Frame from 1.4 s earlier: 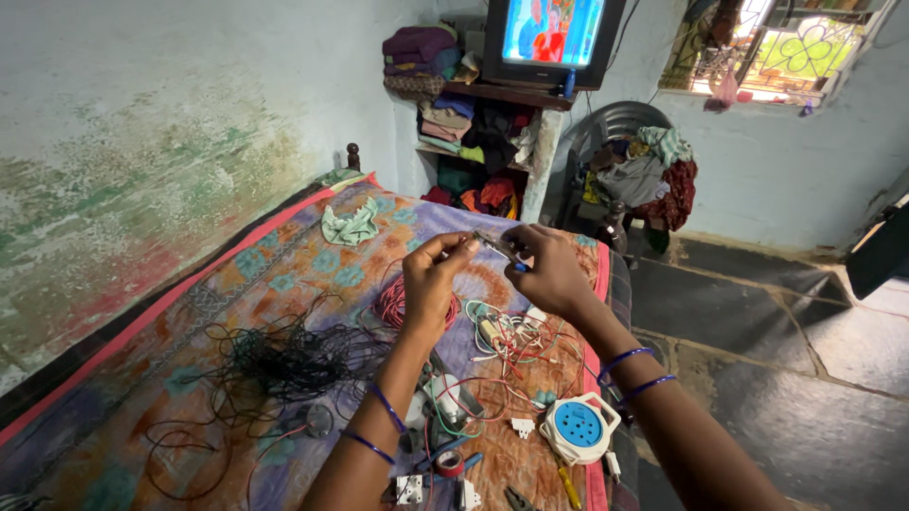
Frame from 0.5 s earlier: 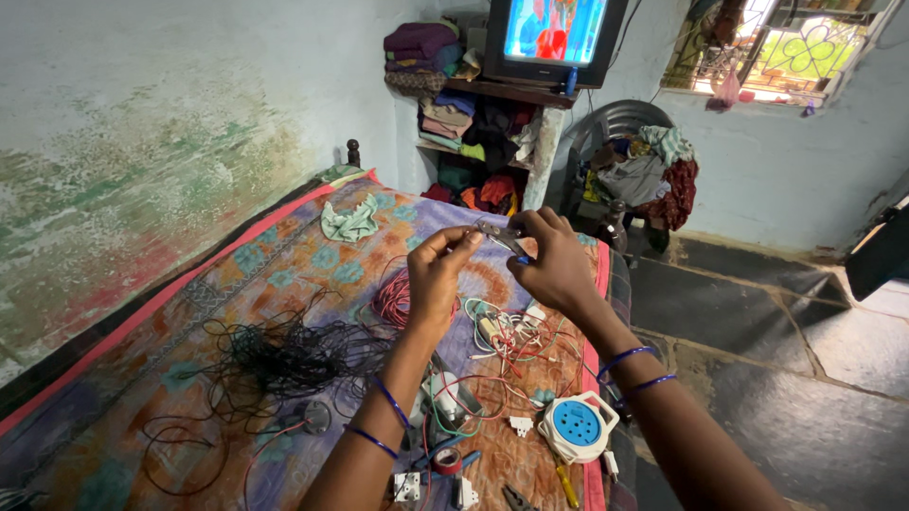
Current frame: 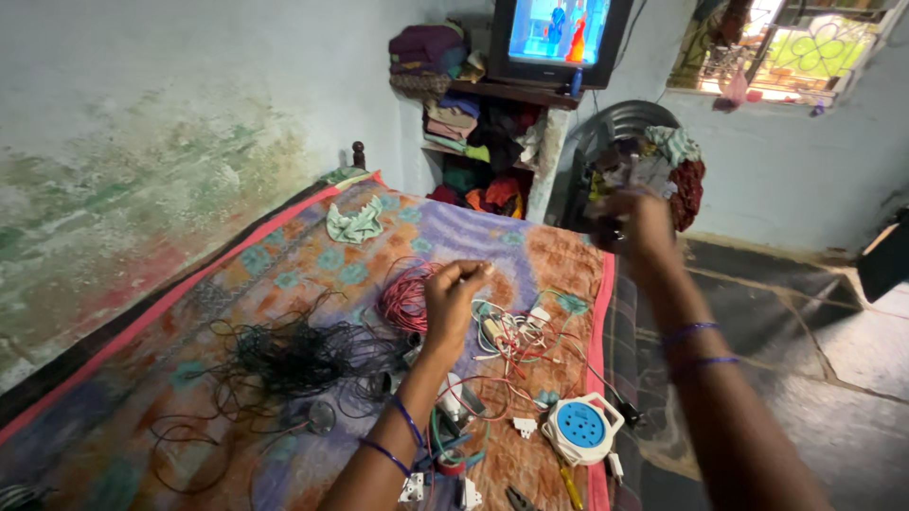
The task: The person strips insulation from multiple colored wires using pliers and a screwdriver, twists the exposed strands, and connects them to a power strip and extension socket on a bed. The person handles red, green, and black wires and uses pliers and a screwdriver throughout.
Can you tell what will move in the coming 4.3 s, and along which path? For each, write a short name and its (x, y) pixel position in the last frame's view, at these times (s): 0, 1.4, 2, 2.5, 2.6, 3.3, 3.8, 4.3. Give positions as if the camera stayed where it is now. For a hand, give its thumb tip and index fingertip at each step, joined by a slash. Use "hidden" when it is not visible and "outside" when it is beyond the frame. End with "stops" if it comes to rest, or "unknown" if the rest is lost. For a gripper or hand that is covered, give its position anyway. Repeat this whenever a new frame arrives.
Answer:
blue-handled wire stripper pliers: (608, 230) (508, 256) (516, 244) (511, 241) (514, 242) (510, 248) (520, 249) (502, 250)
spliced red, green and black wire: (469, 278) (467, 251) (477, 242) (478, 249) (481, 244) (446, 242) (441, 236) (427, 231)
left hand: (487, 269)/(489, 266) (479, 249)/(476, 248) (486, 239)/(484, 238) (495, 264)/(496, 276) (484, 252)/(500, 268) (448, 232)/(449, 241) (455, 242)/(450, 241) (454, 229)/(448, 236)
right hand: (603, 204)/(600, 196) (511, 274)/(510, 246) (519, 260)/(525, 237) (511, 261)/(525, 236) (514, 259)/(529, 232) (520, 266)/(518, 223) (529, 273)/(530, 233) (518, 264)/(513, 216)

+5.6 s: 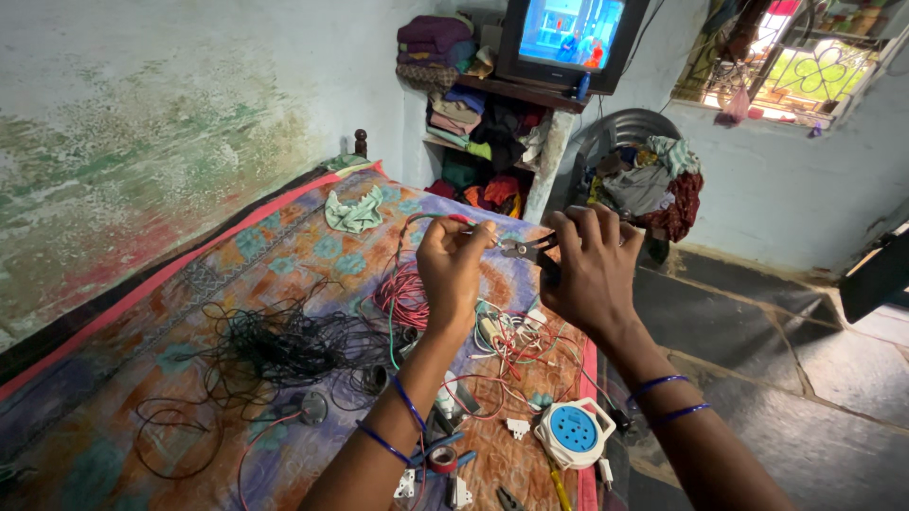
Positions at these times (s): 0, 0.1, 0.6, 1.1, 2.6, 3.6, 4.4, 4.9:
left hand: (488, 225)/(472, 230) (484, 225)/(469, 231) (492, 237)/(477, 240) (491, 238)/(478, 240) (498, 236)/(488, 237) (493, 236)/(481, 241) stops
right hand: (549, 268)/(553, 219) (563, 258)/(566, 210) (547, 273)/(548, 222) (552, 267)/(549, 223) (554, 265)/(547, 219) (549, 275)/(543, 227) (553, 281)/(556, 252) (561, 267)/(557, 249)

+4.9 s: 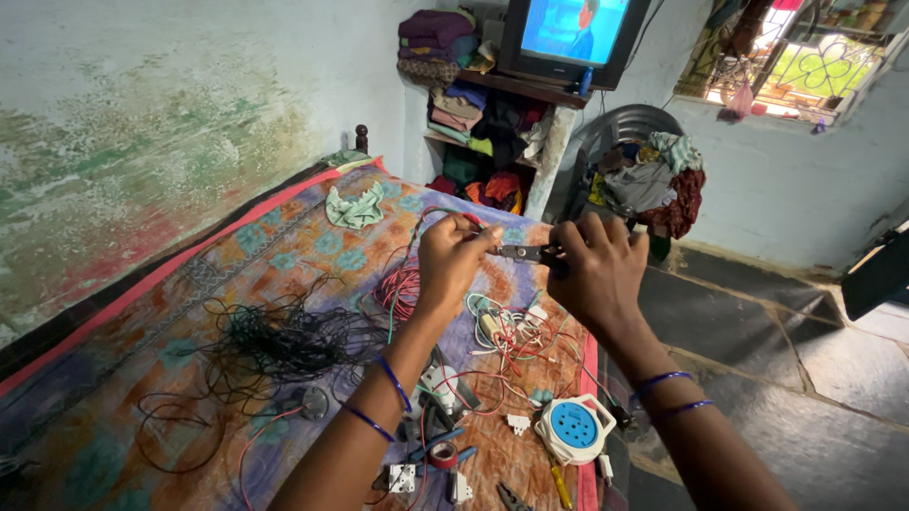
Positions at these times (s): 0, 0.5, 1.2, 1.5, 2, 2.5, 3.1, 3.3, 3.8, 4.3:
blue-handled wire stripper pliers: (535, 254) (529, 250) (533, 252) (540, 246) (542, 241) (523, 253) (520, 262) (518, 261) (550, 258) (576, 359)
spliced red, green and black wire: (466, 217) (471, 212) (484, 207) (476, 208) (445, 212) (460, 214) (466, 215) (465, 217) (455, 262) (486, 409)
left hand: (499, 231)/(486, 239) (503, 230)/(489, 233) (509, 235)/(491, 231) (506, 226)/(493, 228) (475, 219)/(463, 225) (492, 229)/(476, 235) (493, 239)/(471, 233) (492, 235)/(473, 234) (481, 256)/(460, 272) (488, 414)/(484, 412)
right hand: (562, 259)/(559, 241) (558, 261)/(551, 222) (569, 261)/(554, 226) (572, 251)/(570, 229) (559, 252)/(566, 221) (553, 269)/(542, 223) (548, 269)/(541, 240) (551, 269)/(547, 242) (565, 268)/(567, 255) (583, 373)/(584, 360)

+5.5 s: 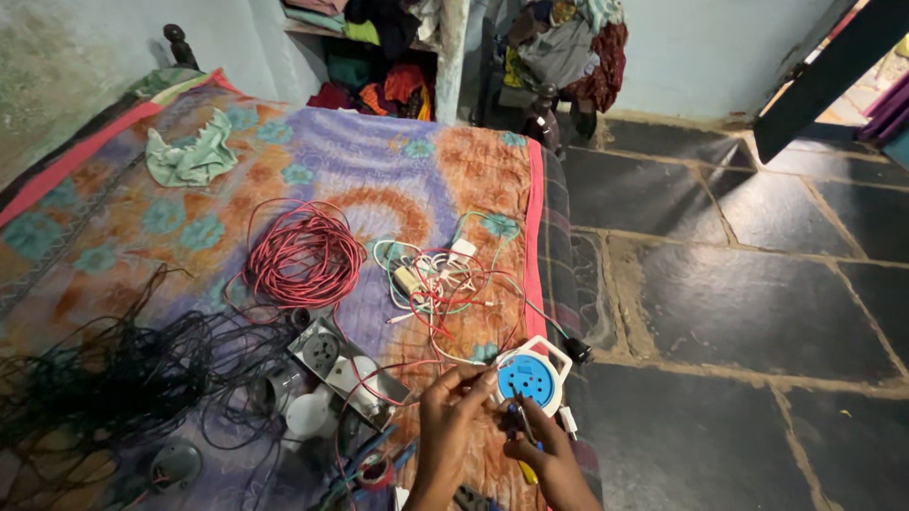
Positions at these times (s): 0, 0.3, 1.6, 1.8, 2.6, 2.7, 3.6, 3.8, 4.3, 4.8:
blue-handled wire stripper pliers: (521, 416) (527, 415) (582, 405) (540, 435) (543, 421) (547, 423) (639, 397) (557, 416) (535, 419) (533, 414)
spliced red, green and black wire: (472, 379) (484, 388) (482, 397) (491, 395) (502, 404) (504, 403) (480, 405) (491, 389) stops
left hand: (490, 376)/(494, 375) (503, 386)/(503, 381) (495, 400)/(500, 396) (503, 397)/(508, 393) (514, 403)/(516, 400) (513, 406)/(515, 400) (489, 403)/(494, 401) (499, 393)/(504, 391) (511, 391)/(514, 387) (510, 392)/(511, 390)
right hand: (510, 445)/(516, 399) (513, 438)/(516, 398) (592, 432)/(576, 394) (534, 465)/(531, 413) (538, 451)/(542, 397) (541, 450)/(545, 398) (624, 425)/(607, 385) (551, 450)/(544, 405) (526, 449)/(529, 399) (523, 439)/(527, 391)

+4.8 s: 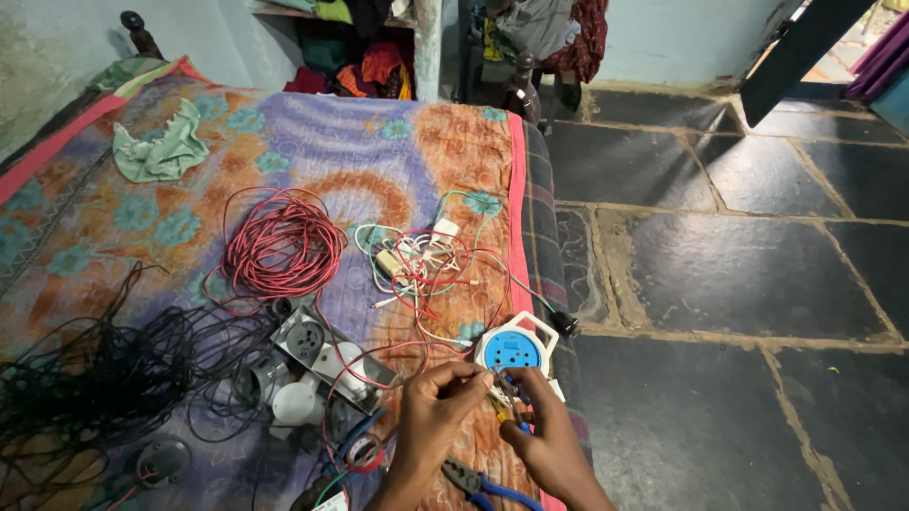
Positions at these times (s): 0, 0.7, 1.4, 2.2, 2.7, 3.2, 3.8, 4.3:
blue-handled wire stripper pliers: (513, 400) (519, 385) (510, 418) (533, 409) (525, 413) stops
spliced red, green and black wire: (472, 380) (486, 369) (476, 393) (496, 409) (487, 396) (493, 399) (483, 401) (479, 402)
left hand: (486, 381)/(488, 378) (497, 365)/(500, 368) (493, 392)/(491, 391) (514, 410)/(509, 411) (501, 396)/(496, 394) (509, 401)/(504, 396) (503, 394)/(482, 405) (500, 397)/(480, 402)
right hand: (503, 427)/(505, 377) (527, 407)/(523, 391) (498, 445)/(503, 388) (517, 426)/(521, 390) (511, 436)/(511, 390) (509, 433)/(513, 381) (513, 439)/(514, 398) (507, 442)/(513, 387)

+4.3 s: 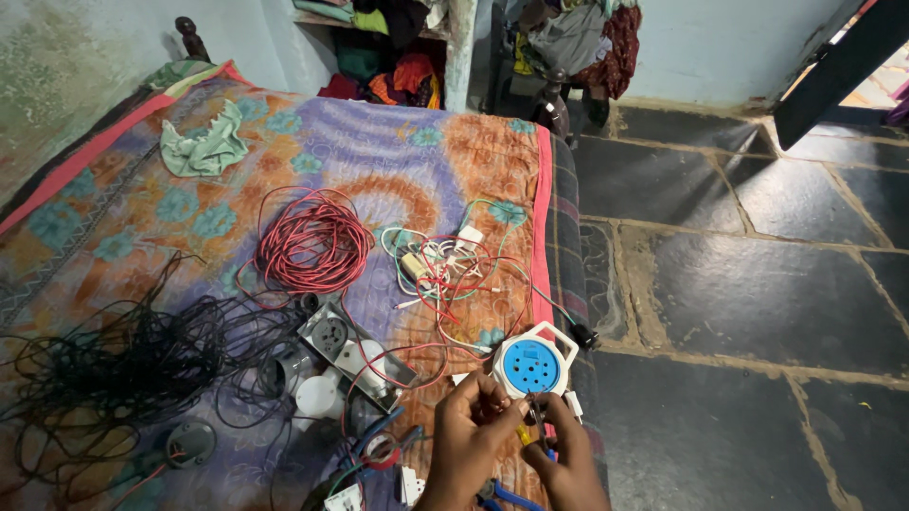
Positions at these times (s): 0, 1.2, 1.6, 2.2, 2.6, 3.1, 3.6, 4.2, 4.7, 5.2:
blue-handled wire stripper pliers: (540, 424) (503, 416) (467, 443) stops
spliced red, green and black wire: (503, 406) (462, 382) (430, 369) (285, 347) (171, 297) (273, 283) (289, 268) (263, 282) (248, 255) (251, 265)
left hand: (524, 402)/(504, 406) (481, 389)/(471, 357) (447, 366)/(439, 361) (305, 346)/(301, 340) (160, 309)/(143, 306) (265, 295)/(252, 290) (307, 254)/(287, 255) (283, 267)/(287, 268) (251, 260)/(270, 255) (253, 278)/(270, 270)
right hand: (526, 449)/(534, 394) (446, 452)/(461, 406) (447, 402)/(446, 359) (319, 363)/(314, 352) (217, 271)/(251, 273) (308, 248)/(333, 272) (315, 258)/(356, 246) (279, 295)/(320, 280) (310, 204)/(307, 220) (290, 258)/(279, 240)

